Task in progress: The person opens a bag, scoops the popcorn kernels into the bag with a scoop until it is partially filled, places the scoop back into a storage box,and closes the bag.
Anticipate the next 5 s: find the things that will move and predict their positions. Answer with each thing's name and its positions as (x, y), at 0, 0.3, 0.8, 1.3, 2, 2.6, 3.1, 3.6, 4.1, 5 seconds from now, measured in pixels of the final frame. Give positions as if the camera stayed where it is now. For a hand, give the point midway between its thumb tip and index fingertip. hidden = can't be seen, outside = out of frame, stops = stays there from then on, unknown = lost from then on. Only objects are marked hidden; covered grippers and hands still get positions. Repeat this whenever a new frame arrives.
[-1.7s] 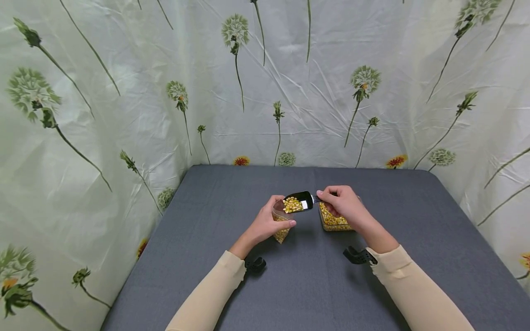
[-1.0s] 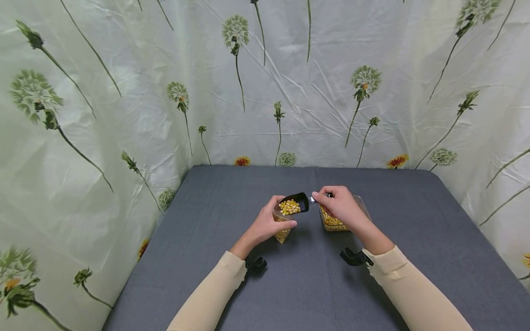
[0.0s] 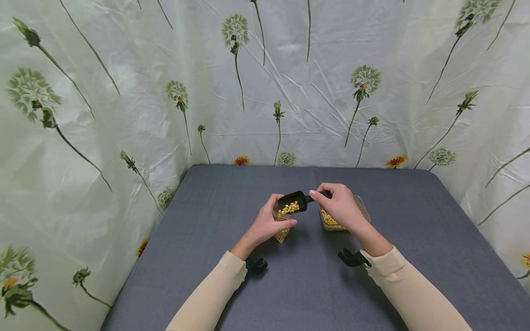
black plastic scoop: (299, 200) (299, 201) (299, 200) (299, 202) (298, 204) (310, 198) (332, 194) (342, 199) (347, 204) (349, 206)
right hand: (311, 198) (311, 198) (309, 197) (307, 197) (305, 200) (322, 194) (345, 192) (352, 197) (357, 203) (361, 205)

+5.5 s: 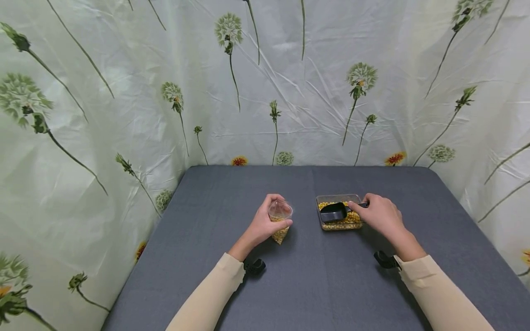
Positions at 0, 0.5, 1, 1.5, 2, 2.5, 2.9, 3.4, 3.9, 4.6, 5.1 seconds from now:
clear zip bag of popcorn kernels: (281, 222) (281, 221) (279, 220) (279, 223) (279, 222) (278, 222) (278, 222) (278, 222) (279, 223) (286, 224) (292, 225)
left hand: (286, 212) (286, 212) (285, 209) (279, 199) (273, 198) (276, 203) (277, 205) (278, 205) (277, 204) (275, 209) (276, 214)
right hand: (354, 207) (357, 208) (356, 208) (358, 201) (334, 203) (302, 223) (283, 237) (281, 235) (289, 230) (300, 218) (307, 213)

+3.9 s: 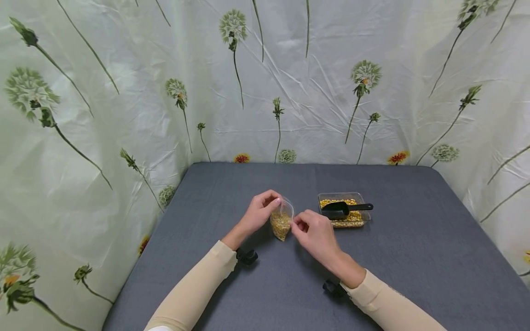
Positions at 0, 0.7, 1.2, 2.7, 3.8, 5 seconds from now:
clear zip bag of popcorn kernels: (282, 220) (288, 221) (294, 222) (294, 225) (295, 227) (296, 230)
left hand: (280, 201) (277, 206) (278, 211) (284, 215) (290, 217) (295, 220)
right hand: (291, 227) (302, 216) (309, 211) (305, 217) (303, 218) (297, 221)

